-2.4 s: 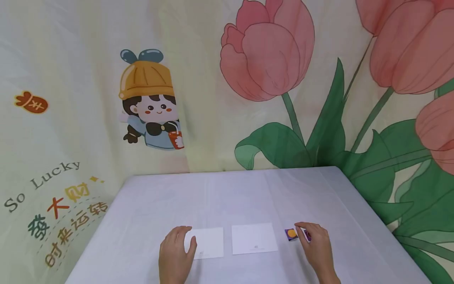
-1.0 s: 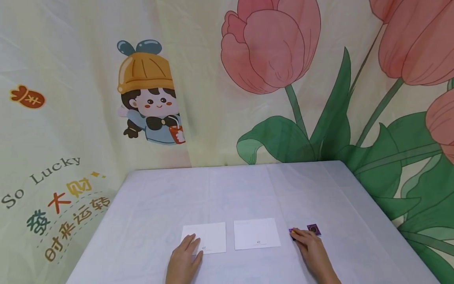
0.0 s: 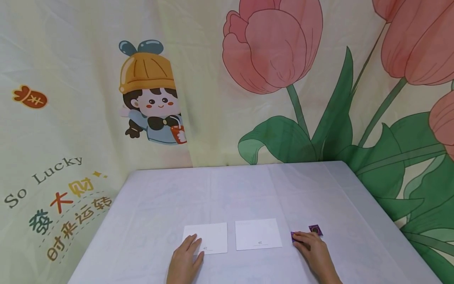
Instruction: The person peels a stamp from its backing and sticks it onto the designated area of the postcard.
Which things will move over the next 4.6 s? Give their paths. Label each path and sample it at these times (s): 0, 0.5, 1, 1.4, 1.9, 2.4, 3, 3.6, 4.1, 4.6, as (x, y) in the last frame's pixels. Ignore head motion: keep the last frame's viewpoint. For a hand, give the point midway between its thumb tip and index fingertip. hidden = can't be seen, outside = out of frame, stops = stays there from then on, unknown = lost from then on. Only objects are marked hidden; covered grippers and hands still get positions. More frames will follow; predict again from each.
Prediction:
purple stamp with orange circle: (294, 236) (293, 237) (294, 239) (298, 239) (299, 244) (295, 244) (273, 246) (260, 253) stops
left hand: (191, 243) (191, 243) (191, 243) (191, 243) (191, 243) (197, 242) (247, 250) (245, 258) (245, 261) (242, 260)
right hand: (280, 236) (280, 237) (284, 234) (286, 232) (285, 230) (279, 229) (258, 230) (244, 235) (244, 238) (247, 239)

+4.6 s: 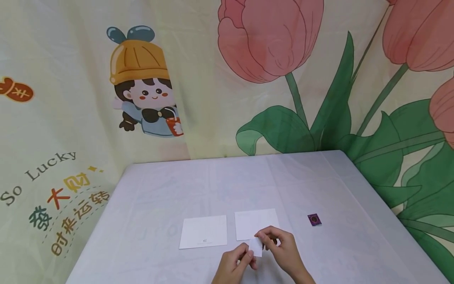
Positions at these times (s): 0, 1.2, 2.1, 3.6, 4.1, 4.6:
right hand: (246, 232) (245, 230) (237, 239) (237, 241) (235, 245) (238, 240)

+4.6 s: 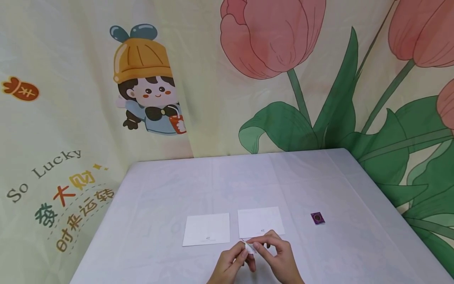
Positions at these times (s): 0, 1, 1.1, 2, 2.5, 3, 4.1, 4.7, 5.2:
white stamp backing paper: hidden (267, 235) (276, 233) (330, 237) (335, 241) stops
right hand: (241, 238) (261, 227) (270, 225) (321, 230) (328, 239) (329, 241) (277, 225) (244, 237) (243, 239)

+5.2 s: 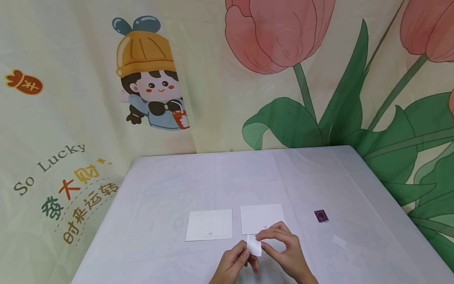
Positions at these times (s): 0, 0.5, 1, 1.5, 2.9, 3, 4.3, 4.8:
purple stamp with orange circle: (254, 245) (252, 245) (249, 247) (245, 249) (226, 215) stops
left hand: (239, 250) (235, 246) (230, 235) (229, 236) (211, 207) stops
right hand: (247, 237) (244, 240) (241, 246) (238, 249) (219, 217) stops

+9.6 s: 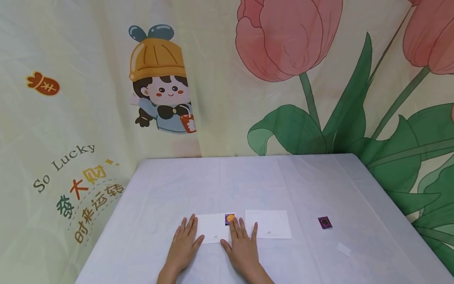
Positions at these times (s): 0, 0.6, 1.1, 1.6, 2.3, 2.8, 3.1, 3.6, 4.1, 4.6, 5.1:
dark magenta stamp: (325, 223) (325, 223) (325, 223) (323, 222) (324, 223) (323, 224) (323, 225) (318, 227) (314, 232) (313, 234) (302, 235)
left hand: (189, 224) (188, 220) (216, 220) (248, 232) (252, 245) (252, 245) (252, 246) (252, 246) (253, 245) (254, 246) (257, 245)
right hand: (215, 228) (226, 222) (286, 210) (310, 219) (310, 223) (308, 222) (307, 223) (303, 225) (301, 227) (300, 227) (290, 225)

